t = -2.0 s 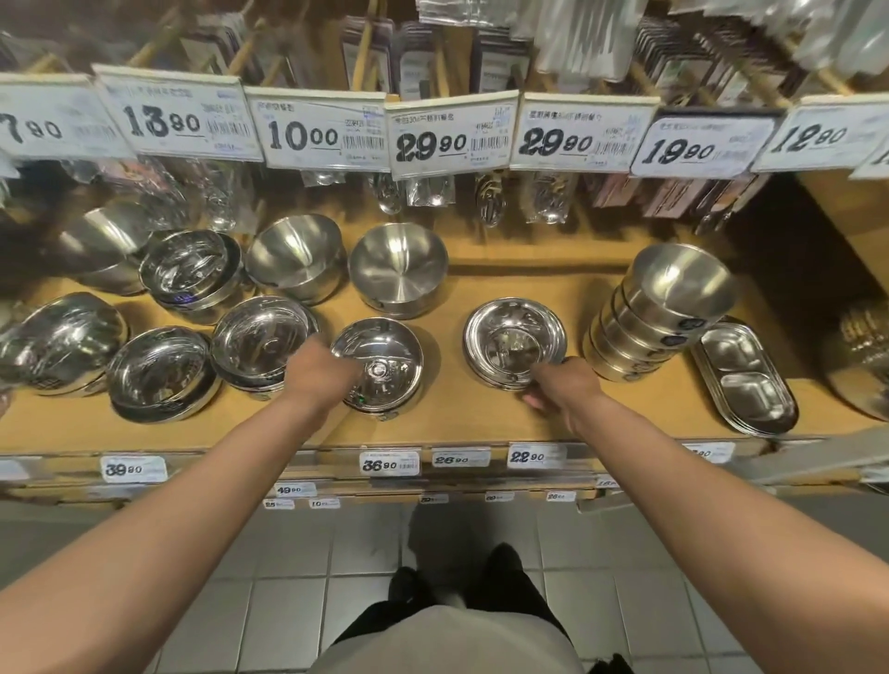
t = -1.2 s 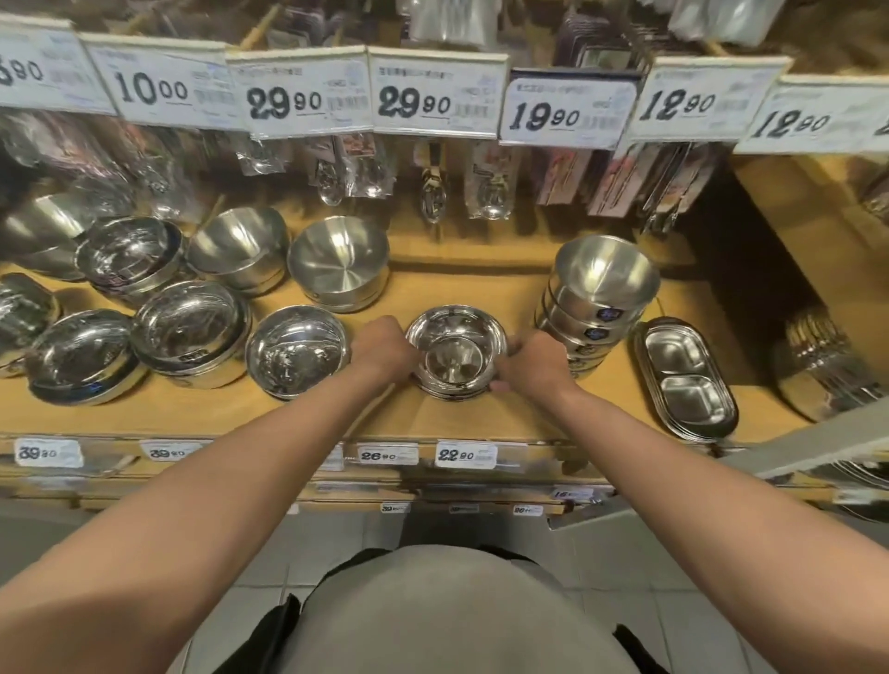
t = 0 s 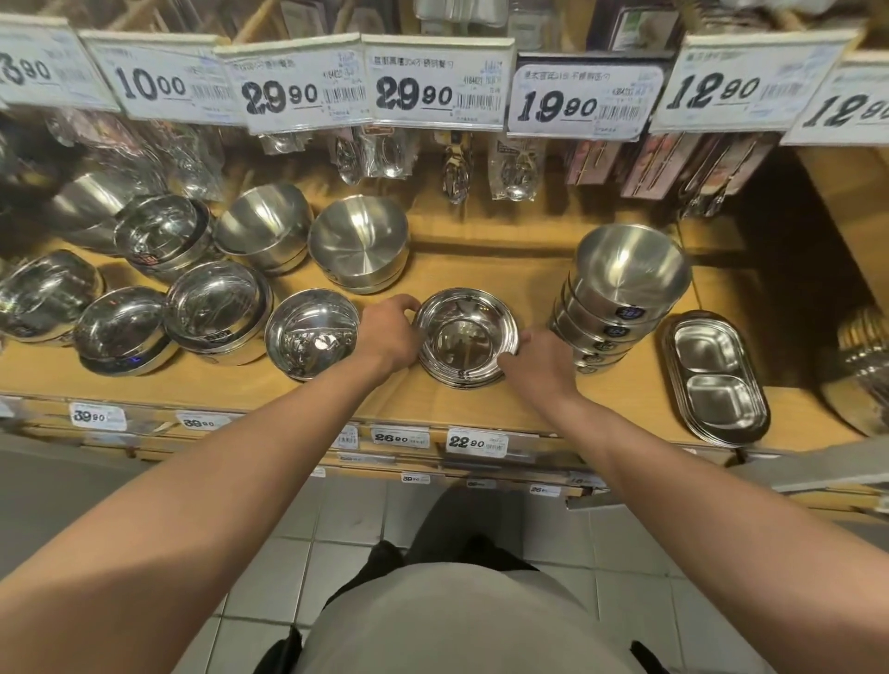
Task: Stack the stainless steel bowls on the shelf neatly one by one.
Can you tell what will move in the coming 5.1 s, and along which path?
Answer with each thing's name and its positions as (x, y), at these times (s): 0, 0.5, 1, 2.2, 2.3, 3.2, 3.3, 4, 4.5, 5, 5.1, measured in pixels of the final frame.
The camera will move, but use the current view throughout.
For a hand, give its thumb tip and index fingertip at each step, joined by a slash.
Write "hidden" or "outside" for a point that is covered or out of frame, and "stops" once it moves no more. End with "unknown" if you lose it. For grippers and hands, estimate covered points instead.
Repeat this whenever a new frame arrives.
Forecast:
flared shiny steel bowl: (465, 335) (463, 334) (427, 332) stops
straight-sided polished steel bowl: (313, 333) (313, 333) (313, 333) (318, 336) (322, 336) (329, 334) stops
left hand: (423, 328)/(420, 312) (421, 311)/(406, 292) (256, 341)/(256, 361) (280, 338)/(281, 336) (281, 334)/(289, 325) (288, 335)/(293, 322) (288, 332)/(291, 320) (289, 321)/(292, 310) (290, 320)/(291, 314) (292, 314)/(288, 311) (287, 295)/(283, 288)
right hand: (507, 353)/(510, 361) (500, 339)/(516, 329) (329, 333)/(342, 324) (353, 337)/(358, 323) (358, 344)/(364, 327) (366, 341)/(369, 325) (368, 342)/(368, 325) (368, 339)/(366, 321) (367, 342)/(369, 333) (369, 323)/(397, 314) (374, 299)/(404, 294)

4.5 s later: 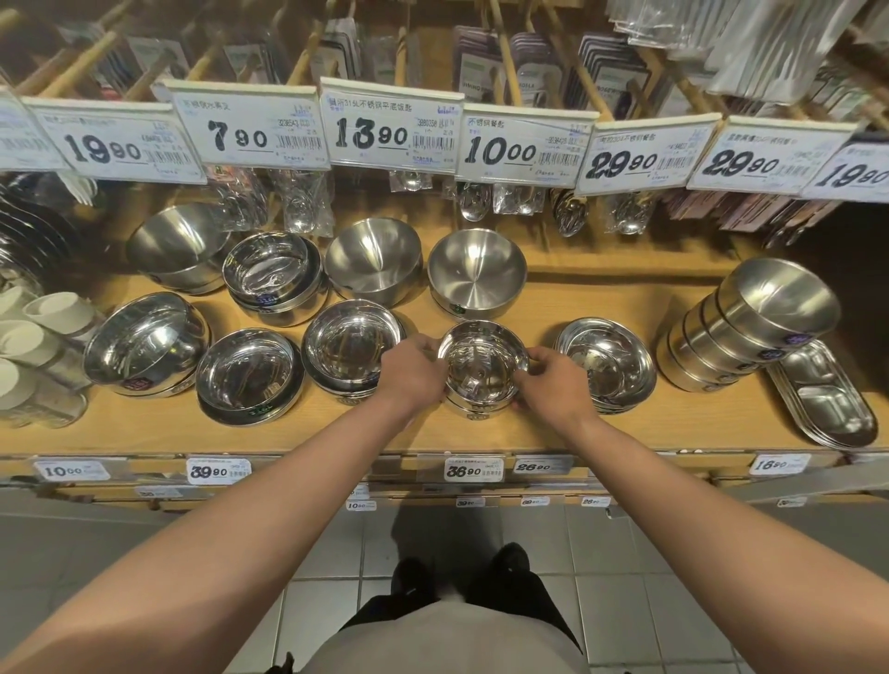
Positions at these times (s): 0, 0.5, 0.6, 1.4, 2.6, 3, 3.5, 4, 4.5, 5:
brushed steel bowl: (476, 271) (476, 271) (476, 271) (477, 269) (625, 283) (627, 301) (607, 293) (584, 274) (489, 281) (475, 294)
flared shiny steel bowl: hidden hidden hidden hidden (479, 283) (474, 287) (485, 272) (468, 263) (378, 298) (386, 310)
left hand: (439, 357)/(442, 351) (448, 351)/(432, 347) (452, 333)/(434, 325) (346, 315)/(352, 310) (455, 308)/(448, 315) (458, 315)/(450, 317) (463, 288)/(464, 292) (428, 281)/(436, 279) (348, 343)/(349, 319) (363, 359)/(352, 311)
right hand: (518, 375)/(513, 365) (522, 356)/(534, 345) (530, 333)/(544, 326) (500, 299)/(504, 297) (655, 314)/(661, 310) (661, 337)/(661, 326) (642, 329)/(650, 318) (608, 304)/(618, 300) (518, 302)/(519, 300) (503, 310)/(507, 308)

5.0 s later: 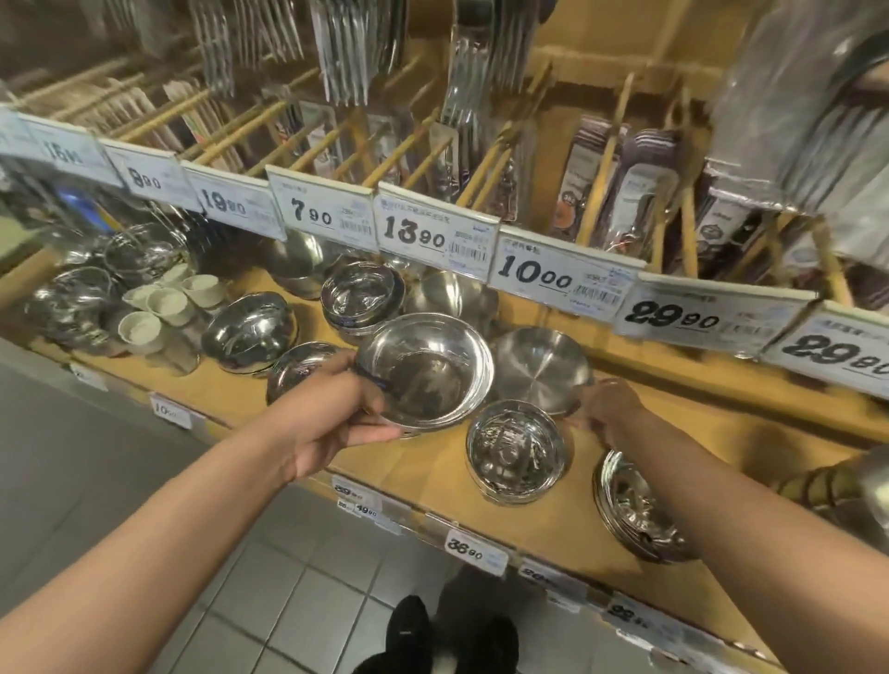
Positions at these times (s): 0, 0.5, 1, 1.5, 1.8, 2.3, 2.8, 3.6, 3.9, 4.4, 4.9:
flared shiny steel bowl: (422, 371) (663, 406) (677, 474) (671, 485) (667, 487) stops
straight-sided polished steel bowl: (405, 386) (405, 386) (405, 386) (405, 386) (405, 386) (405, 386) (405, 386) (405, 386) (403, 381) (482, 368) (531, 429)
flared shiny steel bowl: hidden hidden hidden hidden hidden hidden hidden hidden hidden (405, 389) (430, 401)
left hand: (385, 412)/(393, 362) (642, 443)/(625, 408) (624, 455)/(615, 455) (613, 491)/(596, 473) (611, 492)/(593, 463) (599, 489)/(595, 459) (592, 415)/(582, 393) (293, 356)/(299, 355) (310, 353)/(318, 349) (368, 362)/(382, 350) (392, 392)/(394, 373)
right hand: (561, 397)/(569, 395) (662, 449)/(688, 421) (710, 478)/(728, 474) (720, 516)/(715, 467) (715, 526)/(709, 479) (707, 530)/(702, 494) (693, 491)/(721, 451) (427, 383)/(449, 379) (437, 390)/(451, 380) (496, 397)/(510, 383) (551, 462)/(575, 450)

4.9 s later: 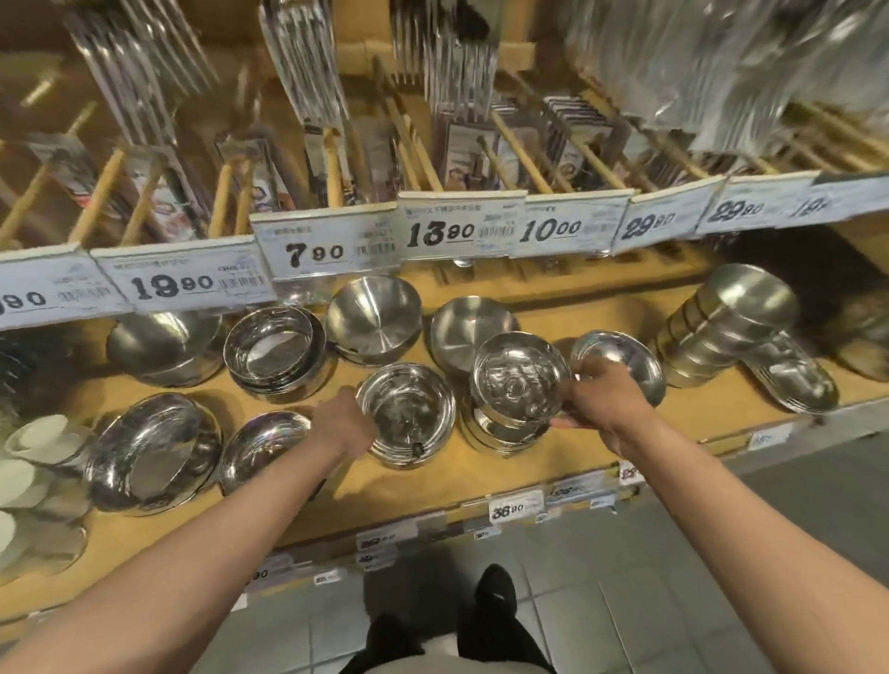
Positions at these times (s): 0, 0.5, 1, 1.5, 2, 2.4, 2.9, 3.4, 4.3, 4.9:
flared shiny steel bowl: (406, 410) (399, 411) (387, 404) (387, 404) (397, 409) (389, 413) (274, 387) (277, 405) (600, 355) (613, 362)
left hand: (369, 422)/(355, 405) (360, 439)/(342, 416) (471, 403)/(472, 417) (406, 416)/(407, 413) (368, 427)/(359, 441) (362, 422)/(346, 415) (225, 431)/(230, 414) (230, 457)/(236, 435) (590, 368)/(574, 352) (601, 373)/(597, 365)
right hand: (549, 394)/(553, 376) (543, 398)/(542, 391) (540, 397)/(544, 391) (544, 358)/(550, 351) (448, 440)/(444, 457) (426, 463)/(433, 462) (401, 450)/(410, 445) (414, 458)/(414, 470) (668, 363)/(660, 340) (663, 363)/(650, 344)

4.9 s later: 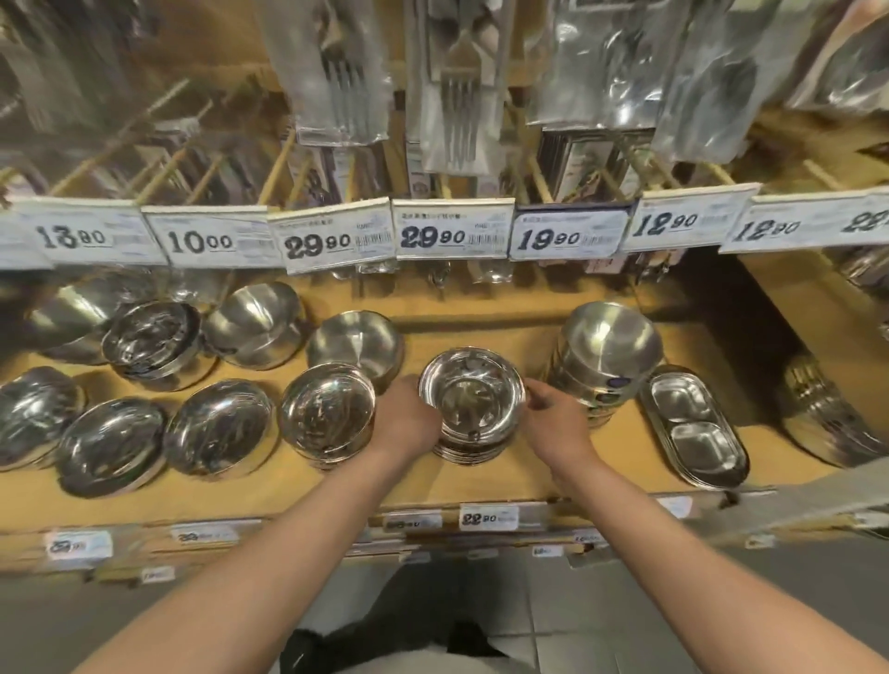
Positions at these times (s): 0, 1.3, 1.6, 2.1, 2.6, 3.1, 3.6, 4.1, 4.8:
straight-sided polished steel bowl: (111, 443) (111, 443) (111, 443) (111, 443) (110, 440) (100, 444) outside (20, 389) (270, 363)
flared shiny steel bowl with dark label: hidden hidden hidden hidden hidden hidden (113, 452) (110, 419) (424, 392)
left hand: (430, 403)/(435, 395) (414, 417)/(418, 401) (357, 398)/(364, 373) outside (72, 447)/(76, 456) (60, 449)/(56, 434) outside outside (244, 388)/(238, 361)
right hand: (508, 403)/(501, 380) (517, 412)/(512, 411) (462, 398)/(464, 374) (192, 454)/(185, 437) (160, 471)/(168, 461) (125, 499)/(140, 494) (118, 479)/(129, 477) (144, 449)/(162, 427) (440, 437)/(456, 424)

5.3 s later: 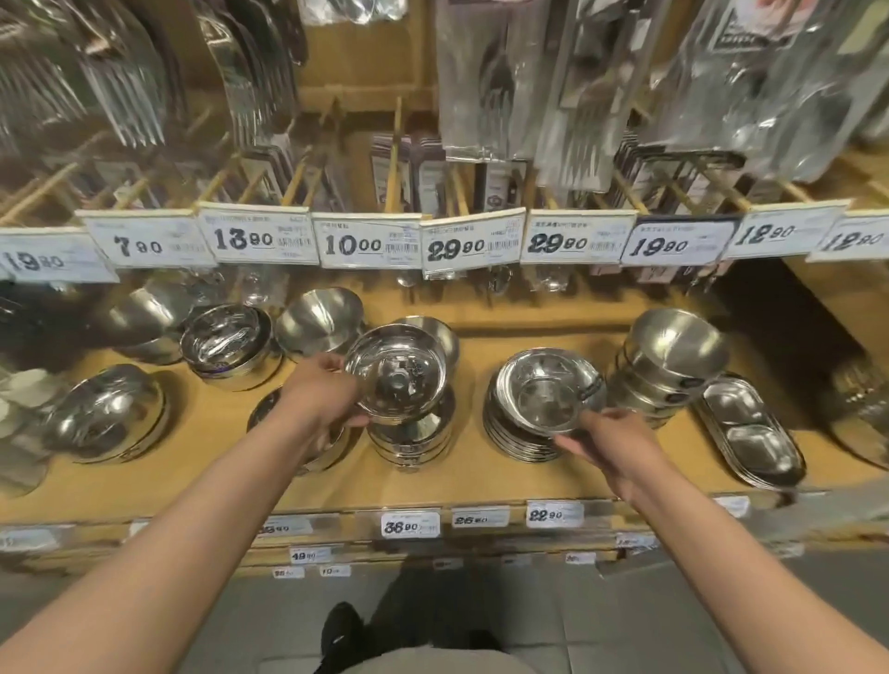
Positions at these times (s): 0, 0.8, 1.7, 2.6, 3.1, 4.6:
straight-sided polished steel bowl: (396, 372) (405, 390) (406, 394) (406, 394) (417, 394) (417, 394)
left hand: (375, 396)/(363, 369) (377, 404)/(372, 384) (368, 392)/(370, 392) (365, 400)/(376, 403) (382, 353)/(396, 353) (521, 378)/(520, 376)
right hand: (568, 419)/(570, 417) (436, 378)/(447, 381) (441, 394)/(448, 397) (442, 401)/(442, 401) (568, 396)/(568, 396) (595, 393)/(592, 387)

